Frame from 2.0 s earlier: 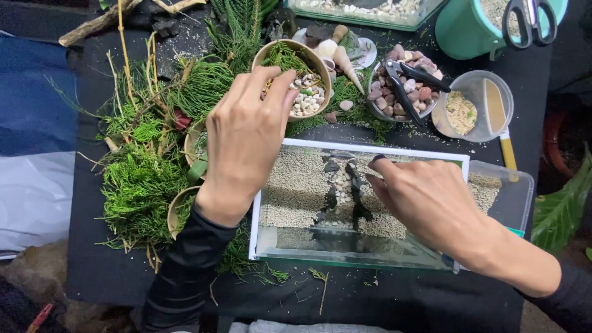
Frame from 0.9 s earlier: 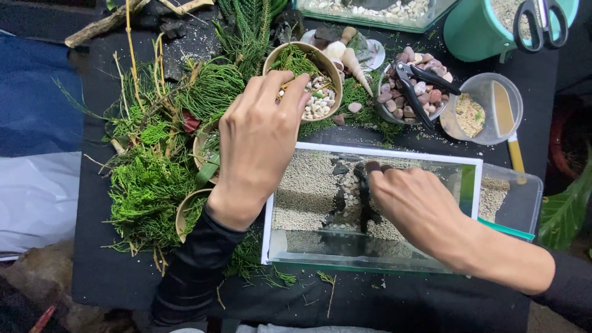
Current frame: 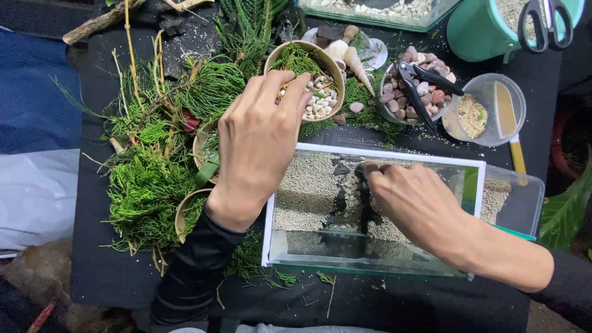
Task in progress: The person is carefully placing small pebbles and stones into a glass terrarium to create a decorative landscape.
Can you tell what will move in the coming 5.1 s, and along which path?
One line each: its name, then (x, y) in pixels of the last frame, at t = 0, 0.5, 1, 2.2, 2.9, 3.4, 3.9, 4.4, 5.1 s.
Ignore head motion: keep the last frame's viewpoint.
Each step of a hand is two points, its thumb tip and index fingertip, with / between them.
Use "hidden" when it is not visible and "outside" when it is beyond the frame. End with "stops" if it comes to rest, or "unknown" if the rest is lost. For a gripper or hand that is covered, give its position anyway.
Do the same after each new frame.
metal tweezers: hidden hidden hidden hidden hidden hidden hidden (416, 157) (335, 103)
left hand: (306, 102)/(303, 76) (307, 100)/(302, 76) (308, 101)/(303, 78) (306, 99)/(302, 77) (306, 100)/(301, 77) (307, 99)/(303, 78) (307, 99)/(303, 78) (298, 95)/(293, 73) (298, 97)/(290, 71)
right hand: (396, 184)/(389, 181) (389, 181)/(391, 190) (385, 183)/(390, 188) (386, 183)/(386, 182) (389, 182)/(389, 186) (384, 179)/(389, 189) (392, 180)/(393, 191) (408, 161)/(400, 151) (351, 109)/(340, 100)

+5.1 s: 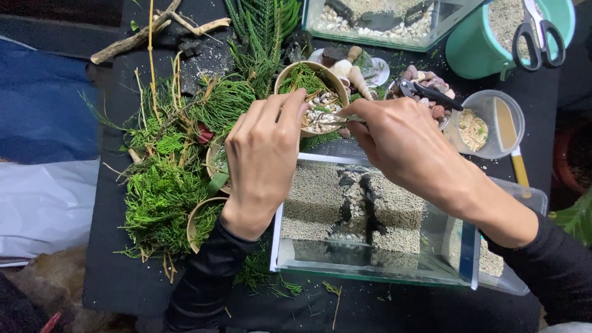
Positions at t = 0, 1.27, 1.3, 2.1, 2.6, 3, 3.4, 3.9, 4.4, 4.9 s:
metal tweezers: (340, 119) (385, 187) (383, 186) hidden hidden hidden hidden hidden hidden hidden
right hand: (355, 124)/(345, 117) (429, 198)/(417, 210) (431, 195)/(414, 207) (415, 188)/(389, 174) (400, 190)/(401, 198) (398, 188)/(388, 181) (397, 189)/(384, 176) (413, 191)/(384, 178) (413, 191)/(395, 187) (419, 188)/(389, 175)

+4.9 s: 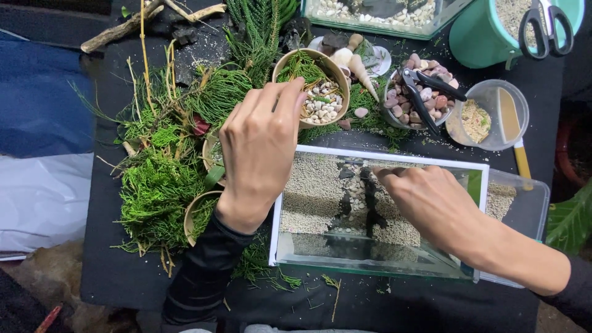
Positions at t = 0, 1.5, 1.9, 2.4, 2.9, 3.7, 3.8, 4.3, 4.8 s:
metal tweezers: hidden hidden (376, 109) (344, 101) (349, 101) (347, 101) (347, 100) (450, 154) (381, 107)
right hand: (420, 180)/(389, 168) (444, 199)/(388, 166) (369, 123)/(368, 102) (345, 108)/(346, 105) (346, 108)/(344, 99) (346, 103)/(343, 100) (348, 105)/(344, 99) (438, 165)/(430, 140) (371, 113)/(365, 96)

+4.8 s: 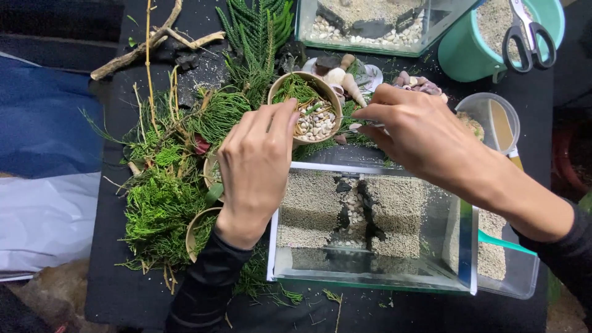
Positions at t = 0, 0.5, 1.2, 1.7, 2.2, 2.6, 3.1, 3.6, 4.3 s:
metal tweezers: (372, 125) (361, 122) (361, 116) (351, 112) (410, 140) (408, 209) hidden hidden hidden
right hand: (363, 131)/(357, 114) (358, 129)/(350, 113) (358, 125)/(354, 113) (352, 118)/(347, 108) (416, 148)/(395, 125) (432, 221)/(406, 192) (408, 205)/(387, 188) (408, 202)/(392, 193) (392, 200)/(394, 210)

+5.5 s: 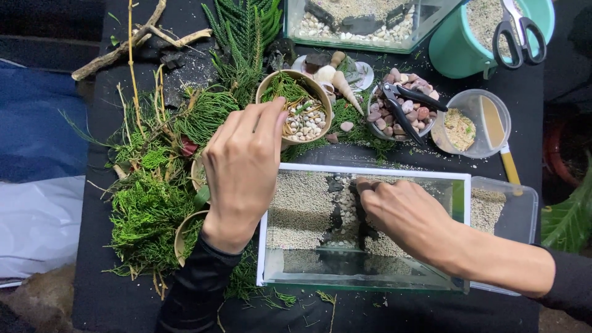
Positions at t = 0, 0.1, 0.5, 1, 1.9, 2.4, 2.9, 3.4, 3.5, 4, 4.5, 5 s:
metal tweezers: hidden hidden hidden hidden hidden (352, 123) (323, 121) stops
left hand: (286, 120)/(279, 99) (285, 119)/(280, 99) (286, 119)/(280, 100) (286, 119)/(280, 100) (286, 119)/(280, 100) (283, 121)/(278, 101) (283, 120)/(278, 100) (283, 120)/(278, 99) (284, 121)/(278, 99) (287, 118)/(278, 100) (299, 130)/(287, 131) (303, 132)/(291, 128)
right hand: (390, 198)/(382, 199) (390, 199)/(382, 199) (395, 200)/(385, 197) (395, 198)/(385, 198) (391, 201)/(388, 198) (351, 130)/(348, 117) (329, 126)/(324, 117) (324, 127)/(328, 128) (324, 129)/(322, 122) (328, 124)/(327, 127) (334, 125)/(329, 120) (331, 121)/(324, 121)

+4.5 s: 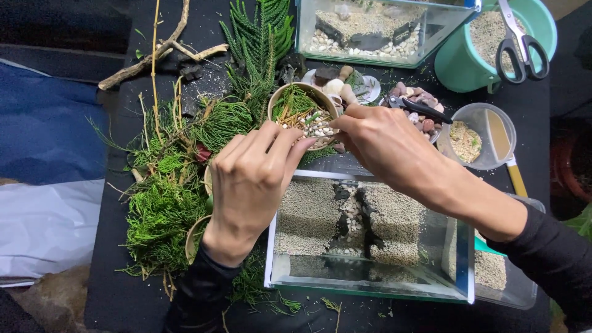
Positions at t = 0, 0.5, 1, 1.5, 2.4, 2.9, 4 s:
metal tweezers: (331, 132) (329, 131) (330, 130) (330, 131) (381, 225) (373, 214) (377, 224)
left hand: (309, 139)/(297, 139) (312, 141)/(301, 137) (314, 143)/(304, 134) (313, 143)/(304, 135) (338, 171)/(306, 169) stops
right hand: (342, 135)/(337, 131) (339, 132)/(332, 131) (342, 131)/(334, 128) (342, 137)/(333, 127) (429, 237)/(402, 238) (410, 237)/(390, 235) (404, 238)/(398, 240)

